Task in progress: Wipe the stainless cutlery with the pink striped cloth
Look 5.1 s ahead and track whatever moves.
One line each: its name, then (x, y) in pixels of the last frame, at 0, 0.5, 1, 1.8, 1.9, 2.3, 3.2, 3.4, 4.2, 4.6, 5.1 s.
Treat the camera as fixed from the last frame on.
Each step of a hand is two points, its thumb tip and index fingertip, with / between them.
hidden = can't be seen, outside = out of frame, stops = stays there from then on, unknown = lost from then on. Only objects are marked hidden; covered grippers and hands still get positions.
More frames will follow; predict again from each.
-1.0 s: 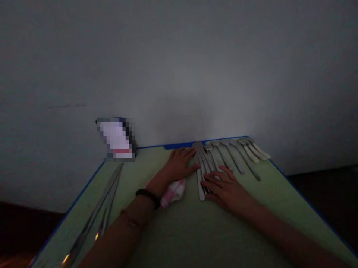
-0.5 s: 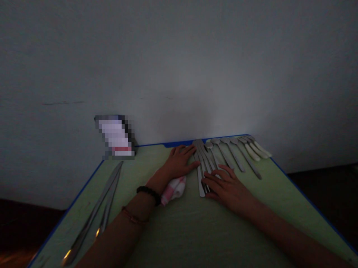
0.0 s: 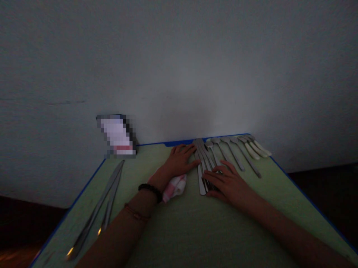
pink and white striped cloth: (175, 187) (175, 187) (175, 187) (175, 187) (175, 187) (175, 187) (154, 190) (155, 193) (156, 193) (155, 194) (165, 204)
stainless table knife: (111, 199) (111, 199) (111, 199) (111, 199) (111, 199) (111, 199) (111, 199) (111, 199) (105, 206) (108, 200) (114, 178)
right hand: (208, 194)/(203, 178) (209, 197)/(204, 181) (210, 189)/(204, 181) (208, 194)/(204, 178) (208, 194)/(204, 178) (208, 192)/(204, 176) (160, 208)/(155, 196) (159, 214)/(153, 199) (162, 213)/(154, 199) (161, 213)/(153, 199) (156, 222)/(162, 195)

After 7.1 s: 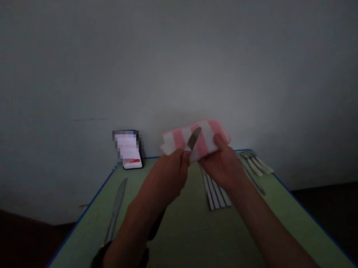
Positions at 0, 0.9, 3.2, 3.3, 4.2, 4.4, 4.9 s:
pink and white striped cloth: (197, 139) (198, 141) (219, 138) (205, 143) (224, 134) (228, 132) (194, 150)
stainless table knife: (177, 170) hidden (211, 162) (203, 160) (220, 161) (219, 155) (205, 150)
left hand: (190, 155)/(189, 166) (198, 164)/(198, 168) (203, 177)/(201, 185) (201, 174)/(198, 183) (190, 185)/(185, 198) (196, 177)/(193, 194) (196, 172)/(193, 187)
right hand: (215, 135)/(205, 130) (205, 139)/(201, 134) (225, 134)/(214, 148) (214, 139)/(205, 156) unknown

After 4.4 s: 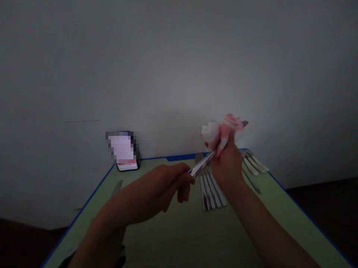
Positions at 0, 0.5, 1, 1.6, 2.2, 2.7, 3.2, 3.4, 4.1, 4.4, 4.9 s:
pink and white striped cloth: (223, 132) (188, 150) (208, 137) (213, 135) (215, 135) (203, 139) (206, 139) (232, 136) (195, 154) (212, 142) (221, 139)
stainless table knife: (213, 155) (199, 151) (205, 160) (204, 157) (203, 159) (198, 157) (200, 161) (204, 163) (192, 166) (201, 162) (204, 159)
left hand: (190, 178)/(187, 195) (190, 172)/(188, 188) (199, 183)/(180, 198) (197, 170)/(188, 187) (192, 177)/(184, 193) (193, 166)/(193, 181) (193, 175)/(185, 190) (194, 178)/(183, 192) (190, 171)/(184, 184) (193, 174)/(186, 184) (191, 175)/(182, 188)
right hand: (233, 129)/(219, 135) (198, 151)/(185, 167) (216, 134)/(208, 138) (225, 133)/(212, 145) (226, 131)/(216, 136) (216, 138)/(203, 156) (216, 134)/(209, 138) (227, 134)/(226, 134) (199, 148)/(191, 154) (216, 137)/(210, 140) (224, 134)/(221, 138)

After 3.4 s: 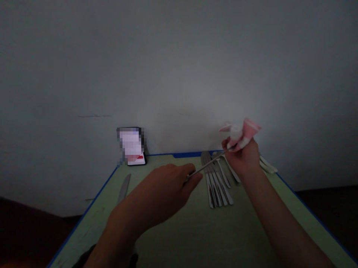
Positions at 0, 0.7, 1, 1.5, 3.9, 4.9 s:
pink and white striped cloth: (242, 134) (204, 150) (221, 140) (231, 136) (220, 134) (260, 137)
stainless table knife: (214, 160) (200, 163) (210, 159) (214, 156) (213, 156) (229, 158)
left hand: (204, 174)/(192, 187) (199, 167)/(192, 180) (203, 170)/(194, 180) (200, 171)/(191, 183) (205, 166)/(195, 186) (211, 169)/(198, 191)
right hand: (236, 132)/(236, 132) (208, 145)/(200, 151) (225, 134)/(220, 137) (234, 132)/(231, 136) (237, 129)/(224, 131) (268, 126)/(253, 130)

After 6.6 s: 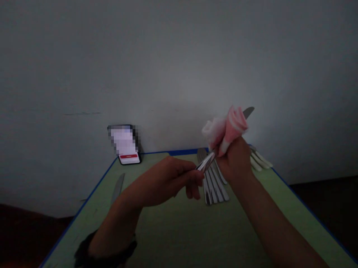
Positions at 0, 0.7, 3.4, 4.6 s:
pink and white striped cloth: (234, 130) (199, 132) hidden (248, 127)
stainless table knife: (218, 150) (212, 142) (217, 155) (220, 154)
left hand: (205, 176)/(202, 193) (204, 159)/(203, 174) (203, 172)/(199, 177) (207, 182)/(192, 185)

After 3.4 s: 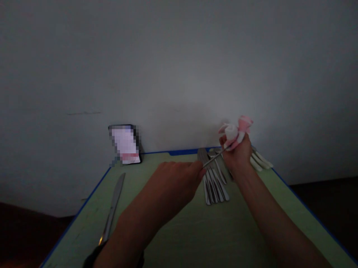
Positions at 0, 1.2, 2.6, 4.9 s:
pink and white striped cloth: hidden (248, 127) (199, 138) hidden
stainless table knife: (218, 156) (220, 154) (205, 144) (196, 155)
left hand: (203, 172)/(199, 177) (207, 183)/(192, 186) (196, 168)/(195, 180) (183, 168)/(183, 171)

